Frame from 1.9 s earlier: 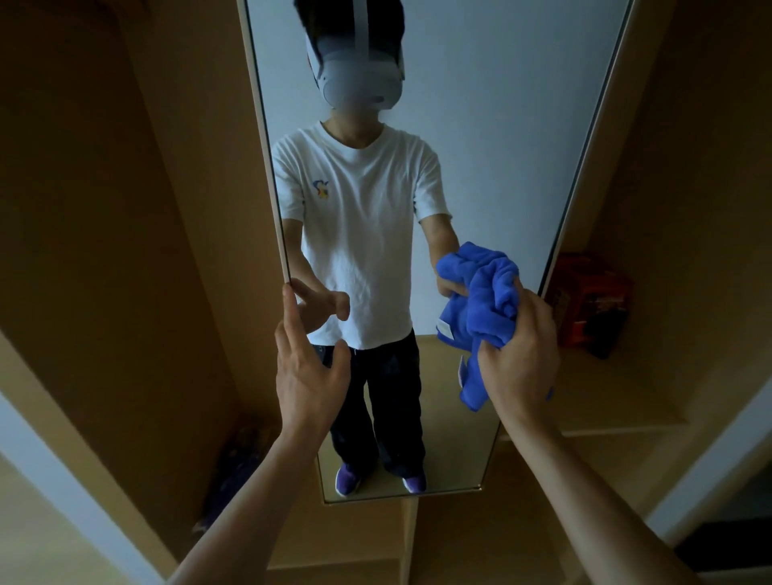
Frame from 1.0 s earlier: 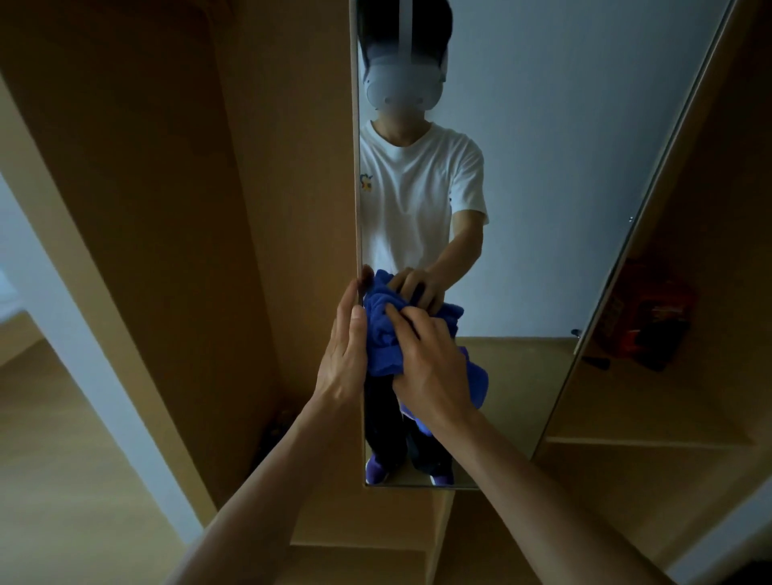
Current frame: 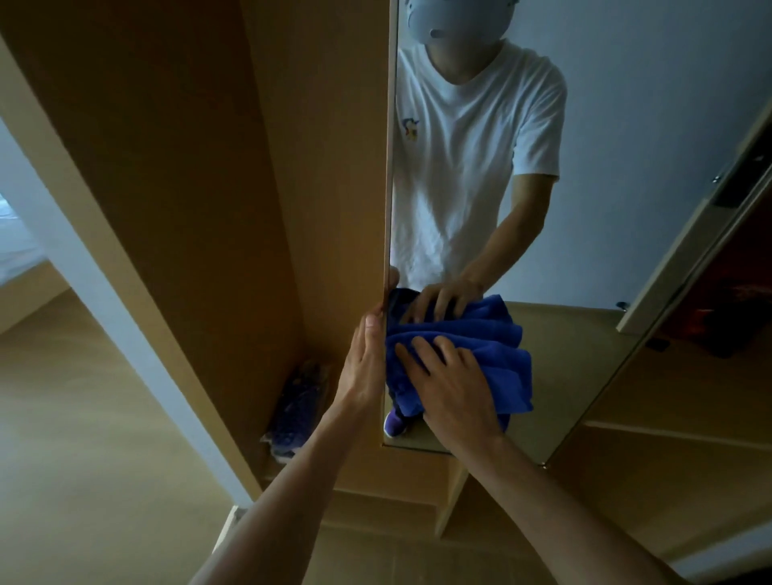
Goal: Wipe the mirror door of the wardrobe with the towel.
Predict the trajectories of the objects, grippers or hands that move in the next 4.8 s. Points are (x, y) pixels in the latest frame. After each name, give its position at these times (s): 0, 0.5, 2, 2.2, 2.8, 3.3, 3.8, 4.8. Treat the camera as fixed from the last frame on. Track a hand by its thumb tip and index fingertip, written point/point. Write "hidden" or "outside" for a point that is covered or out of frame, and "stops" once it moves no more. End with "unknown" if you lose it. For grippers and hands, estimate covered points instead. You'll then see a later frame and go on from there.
blue towel: (458, 374) (456, 352) (475, 377) (499, 358) (503, 391) (503, 384) (500, 383) (546, 343)
left hand: (371, 312)/(391, 299) (378, 344)/(397, 336) (393, 352)/(384, 334) (400, 346)/(386, 331) (413, 370)/(383, 337) (425, 367)/(382, 328) (427, 368)/(411, 357) (443, 332)/(389, 292)
right hand: (424, 414)/(411, 353) (423, 357)/(411, 313) (437, 385)/(427, 346) (456, 359)/(453, 320) (464, 391)/(455, 359) (472, 383)/(457, 353) (468, 382)/(449, 359) (512, 337)/(495, 320)

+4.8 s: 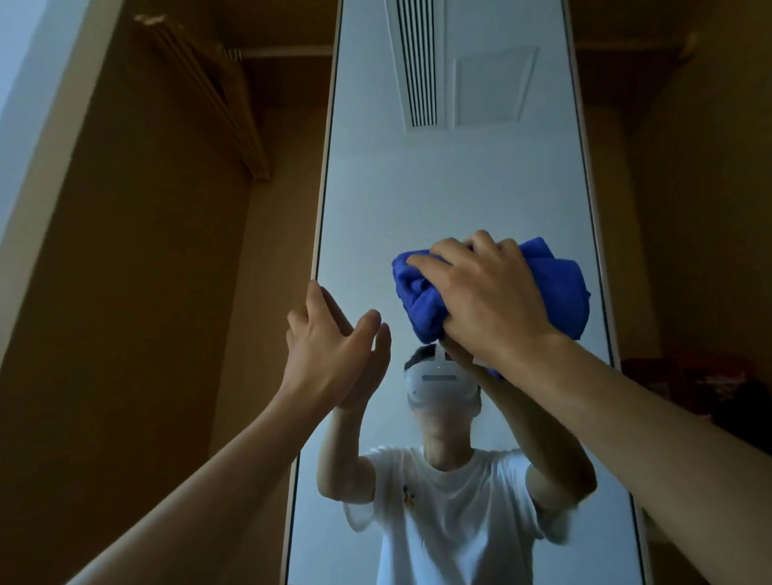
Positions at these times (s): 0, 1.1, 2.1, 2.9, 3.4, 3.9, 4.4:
blue towel: (489, 293) (525, 345) (584, 315) (557, 315) (375, 333) (378, 370) (388, 436)
left hand: (373, 311)/(314, 276) (378, 319)/(315, 281) (368, 317)/(303, 285) (350, 310)/(303, 282) (282, 294)/(330, 302) (252, 342)/(312, 338) (267, 363)/(324, 364)
right hand: (450, 297)/(426, 273) (468, 343)/(448, 307) (564, 289)/(569, 250) (539, 267)/(561, 263) (347, 300)/(357, 277) (337, 349)/(330, 339) (345, 410)/(321, 381)

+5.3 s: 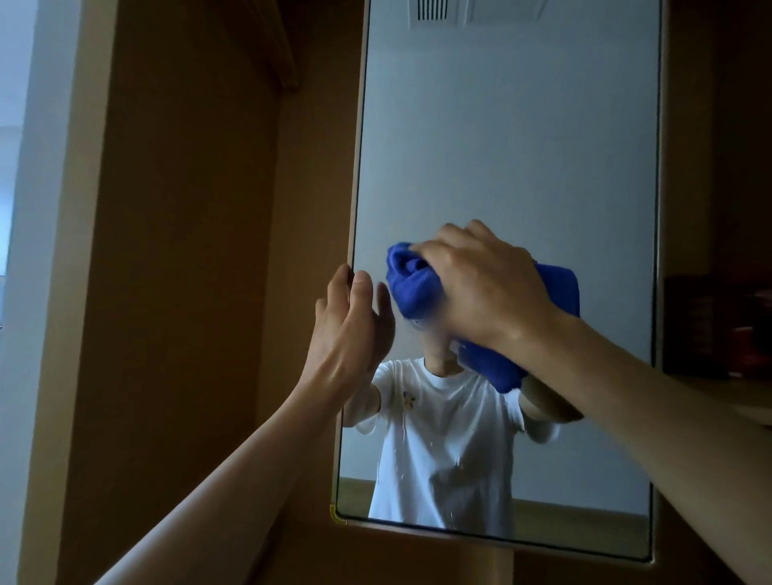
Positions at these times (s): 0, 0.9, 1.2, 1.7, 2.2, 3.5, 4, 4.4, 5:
blue towel: (480, 311) (542, 362) (578, 284) (612, 351) (648, 287) (518, 307) (423, 347) (429, 380) (452, 349)
left hand: (361, 269)/(351, 263) (401, 281)/(349, 265) (407, 282)/(345, 258) (409, 298)/(346, 268) (403, 295)/(341, 266) (350, 291)/(349, 273) (303, 317)/(349, 311) (292, 353)/(342, 347) (305, 366)/(343, 361)
right hand: (439, 287)/(415, 254) (501, 349)/(472, 334) (536, 266)/(512, 230) (567, 349)/(532, 317) (620, 272)/(587, 238) (509, 274)/(527, 255) (394, 324)/(379, 311) (388, 361)/(369, 347) (406, 324)/(394, 301)

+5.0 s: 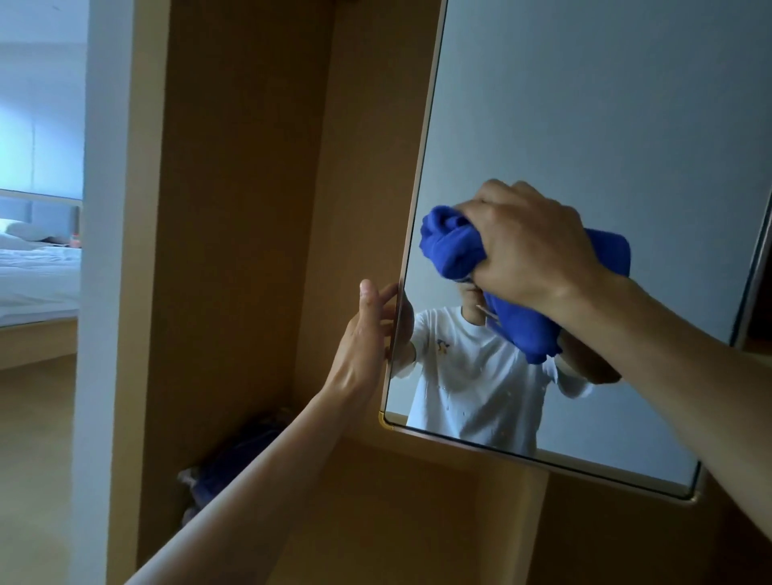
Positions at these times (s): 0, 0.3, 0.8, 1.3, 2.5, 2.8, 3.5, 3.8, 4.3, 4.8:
blue towel: (519, 275) (509, 387) (606, 329) (646, 324) (721, 430) (753, 362) (723, 355) (652, 342) (452, 333) (467, 371)
left hand: (367, 279)/(399, 283) (385, 289)/(424, 300) (428, 301)/(397, 280) (453, 316)/(392, 286) (446, 327)/(392, 290) (445, 325)/(391, 289) (439, 299)/(395, 269) (417, 292)/(395, 271) (366, 287)/(416, 294) (361, 307)/(414, 322)
right hand: (473, 246)/(462, 222) (464, 381)/(435, 347) (565, 312)/(533, 277) (595, 300)/(573, 268) (678, 419)/(651, 361) (728, 343)/(729, 291) (721, 315)/(747, 303) (643, 311)/(663, 297) (440, 318)/(434, 277) (426, 350)/(407, 315)

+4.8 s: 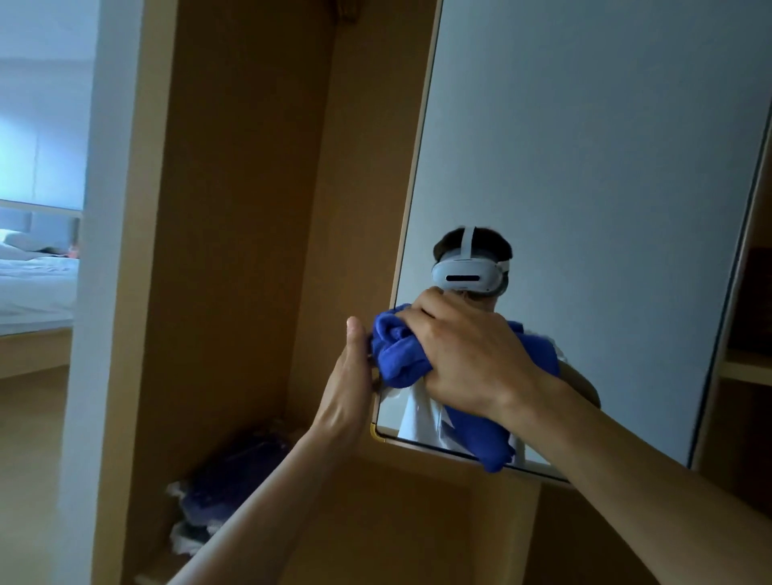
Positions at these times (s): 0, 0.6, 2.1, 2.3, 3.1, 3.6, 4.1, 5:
blue towel: (458, 380) (458, 392) (501, 423) (526, 415) (568, 433) (583, 498) (651, 495) (734, 522)
left hand: (355, 317)/(407, 331) (357, 337)/(400, 342) (375, 364)/(398, 359) (381, 369)/(386, 356) (397, 404)/(374, 376) (438, 449)/(380, 393) (547, 486)/(541, 416) (636, 512)/(633, 445)
right hand: (418, 359)/(400, 324) (427, 368)/(405, 343) (471, 408)/(448, 370) (501, 401)/(475, 369) (538, 416)/(507, 378) (547, 483)/(511, 462) (608, 490)/(578, 446) (680, 510)/(650, 457)

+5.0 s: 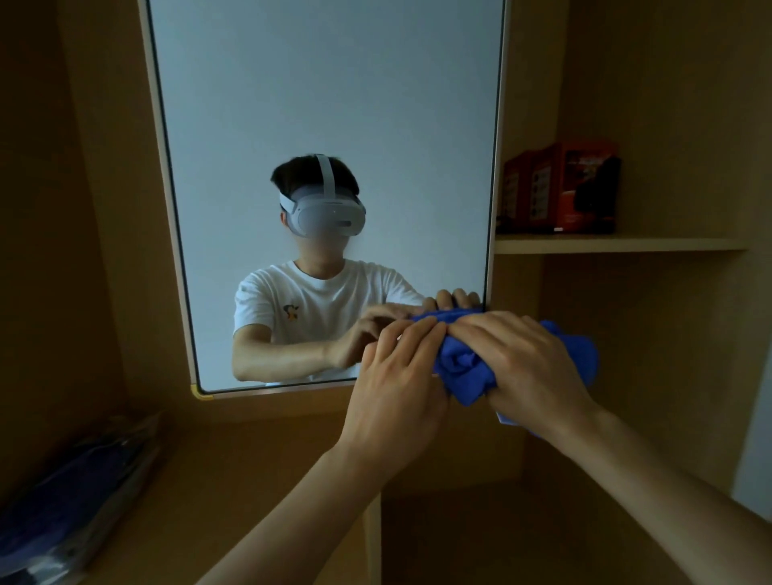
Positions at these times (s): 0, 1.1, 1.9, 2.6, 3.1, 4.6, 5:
blue towel: (507, 364) (475, 369) (279, 389) (313, 395) (306, 270) outside outside
left hand: (444, 381)/(439, 328) (255, 372)/(183, 308) (173, 367)/(180, 327) (150, 343)/(214, 338) (135, 174)/(194, 204) outside outside
right hand: (475, 368)/(452, 334) (467, 354)/(486, 318) (275, 392)/(290, 346) (288, 392)/(251, 345) (295, 285)/(250, 224) outside outside

